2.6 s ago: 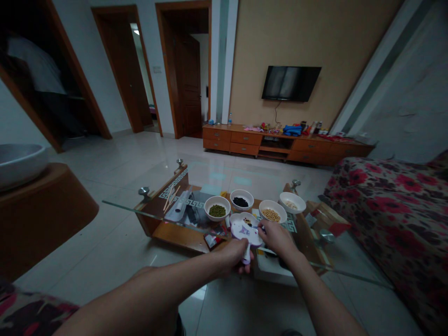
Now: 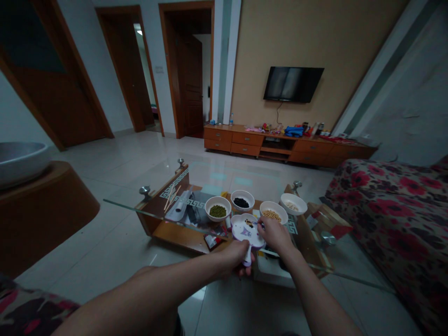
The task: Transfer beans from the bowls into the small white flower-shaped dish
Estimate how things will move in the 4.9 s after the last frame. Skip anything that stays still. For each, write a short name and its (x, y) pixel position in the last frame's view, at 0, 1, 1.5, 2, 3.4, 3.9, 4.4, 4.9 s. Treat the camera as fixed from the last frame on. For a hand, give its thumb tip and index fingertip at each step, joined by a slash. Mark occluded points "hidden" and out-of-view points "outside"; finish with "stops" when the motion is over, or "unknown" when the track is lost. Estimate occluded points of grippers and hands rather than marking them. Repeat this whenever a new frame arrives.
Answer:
metal tweezers: (258, 223) (275, 212) (261, 221) (258, 226) stops
right hand: (260, 225)/(259, 225) (275, 214)/(277, 213) (263, 225)/(262, 225) (260, 228)/(259, 228) stops

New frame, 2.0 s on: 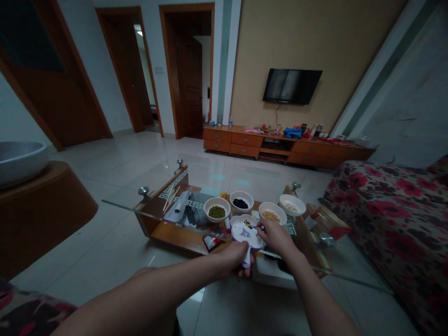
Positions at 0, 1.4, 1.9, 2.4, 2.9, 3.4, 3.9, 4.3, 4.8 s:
metal tweezers: (257, 227) (255, 228) (255, 228) (254, 228) (254, 227) (255, 227) (255, 226) (273, 213) (262, 222)
right hand: (259, 229)/(258, 229) (257, 230)/(256, 230) (257, 229)/(256, 229) (256, 229)/(255, 229) (256, 229)/(256, 228) (257, 229)/(256, 230) (256, 227)/(255, 228) (273, 215)/(275, 215) (263, 222)/(263, 223)

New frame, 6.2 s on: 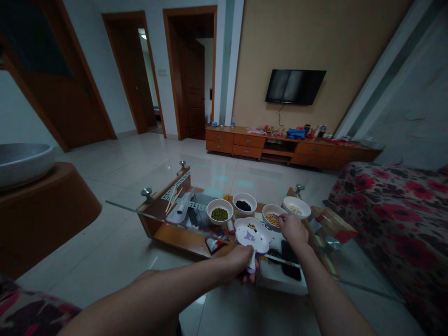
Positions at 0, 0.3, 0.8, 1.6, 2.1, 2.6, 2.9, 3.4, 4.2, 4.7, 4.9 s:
metal tweezers: (277, 217) (278, 216) (274, 209) (262, 224) (258, 229) (258, 228) (258, 227) (260, 228) (259, 228) (259, 228) (265, 222)
right hand: (281, 219)/(279, 218) (281, 219)/(279, 218) (275, 211)/(273, 208) (262, 226)/(261, 223) (260, 231)/(261, 231) (259, 230)/(259, 231) (259, 228)/(260, 229) (261, 230)/(261, 231) (260, 230)/(261, 231) (260, 229)/(261, 230) (265, 224)/(265, 223)

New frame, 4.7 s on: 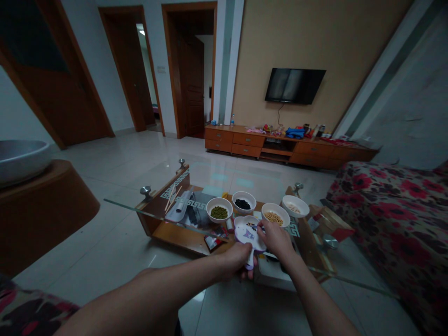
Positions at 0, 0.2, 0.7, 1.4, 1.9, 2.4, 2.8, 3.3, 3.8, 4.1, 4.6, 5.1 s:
metal tweezers: (258, 226) (264, 220) (276, 218) (263, 227) (260, 228) (261, 224) (275, 213) (267, 220) (262, 227) stops
right hand: (259, 227)/(260, 228) (264, 222)/(264, 222) (275, 219)/(276, 219) (263, 229)/(263, 229) (261, 229)/(261, 229) (262, 226)/(261, 225) (276, 217)/(277, 215) (267, 222)/(267, 221) (264, 230)/(264, 231) stops

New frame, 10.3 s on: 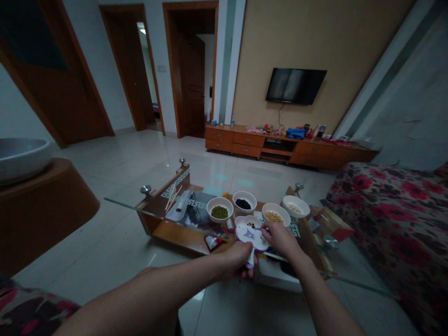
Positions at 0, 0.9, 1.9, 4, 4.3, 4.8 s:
metal tweezers: (262, 228) (258, 212) (262, 230) (254, 206) (262, 219) (261, 227)
right hand: (263, 230)/(262, 231) (258, 213)/(256, 212) (264, 233)/(264, 232) (257, 210)/(257, 208) (262, 222)/(263, 221) (263, 229)/(263, 228)

